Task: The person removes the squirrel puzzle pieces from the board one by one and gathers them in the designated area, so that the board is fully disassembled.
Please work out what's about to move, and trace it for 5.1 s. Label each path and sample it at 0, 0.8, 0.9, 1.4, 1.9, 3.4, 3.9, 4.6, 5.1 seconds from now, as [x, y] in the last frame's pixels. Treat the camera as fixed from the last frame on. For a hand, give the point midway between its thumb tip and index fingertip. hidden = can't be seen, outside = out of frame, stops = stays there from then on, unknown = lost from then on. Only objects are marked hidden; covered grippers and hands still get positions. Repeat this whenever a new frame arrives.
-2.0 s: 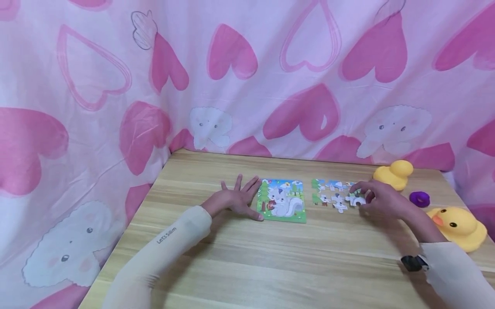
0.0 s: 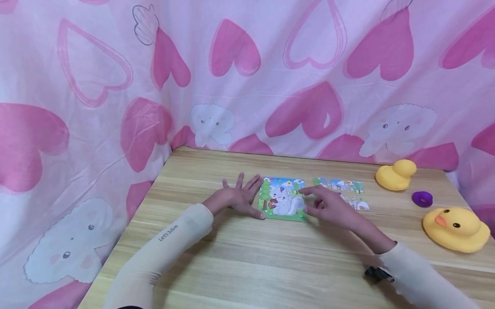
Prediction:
green and brown corner puzzle piece: [269, 209] [269, 209] [269, 209] [269, 208] [269, 208] [279, 207] [306, 209] [324, 215] [324, 216]
right hand: [304, 202] [273, 211] [271, 211] [272, 208] [271, 209] [280, 207] [309, 210] [326, 217] [326, 219]

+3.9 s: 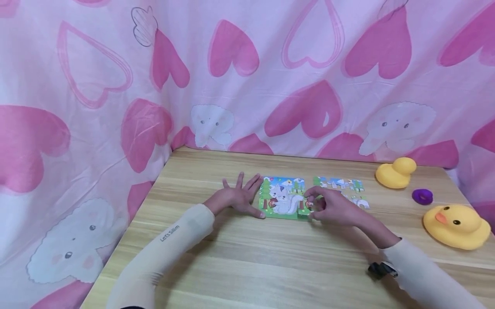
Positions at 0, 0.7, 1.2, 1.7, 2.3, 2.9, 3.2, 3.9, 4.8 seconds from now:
green and brown corner puzzle piece: [306, 208] [324, 213] stops
right hand: [309, 209] [326, 216] [326, 217] [318, 211] [286, 212] [284, 209] stops

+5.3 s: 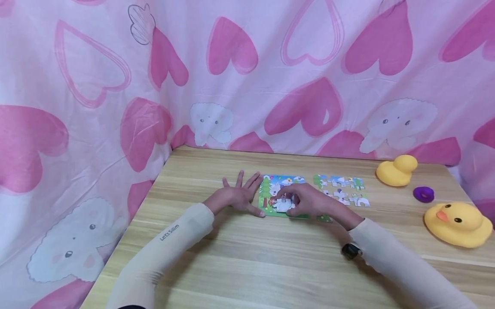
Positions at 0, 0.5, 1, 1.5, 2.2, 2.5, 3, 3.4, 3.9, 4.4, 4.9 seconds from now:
white squirrel body puzzle piece: [284, 205] [298, 207] [333, 211] [348, 218] stops
right hand: [282, 208] [297, 209] [333, 213] [347, 220] [344, 220] [341, 219] [314, 212] [298, 213] [297, 209] stops

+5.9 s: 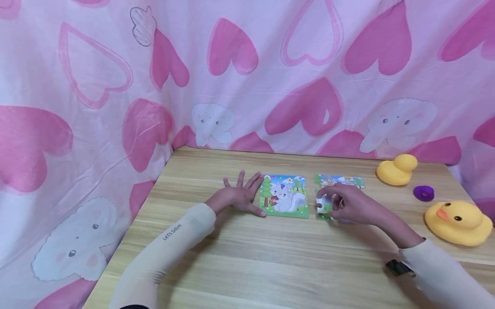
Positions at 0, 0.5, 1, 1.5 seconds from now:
green and white corner puzzle piece: [324, 206] [363, 213] [369, 218] [368, 218]
right hand: [326, 208] [364, 217] [371, 220] [369, 219]

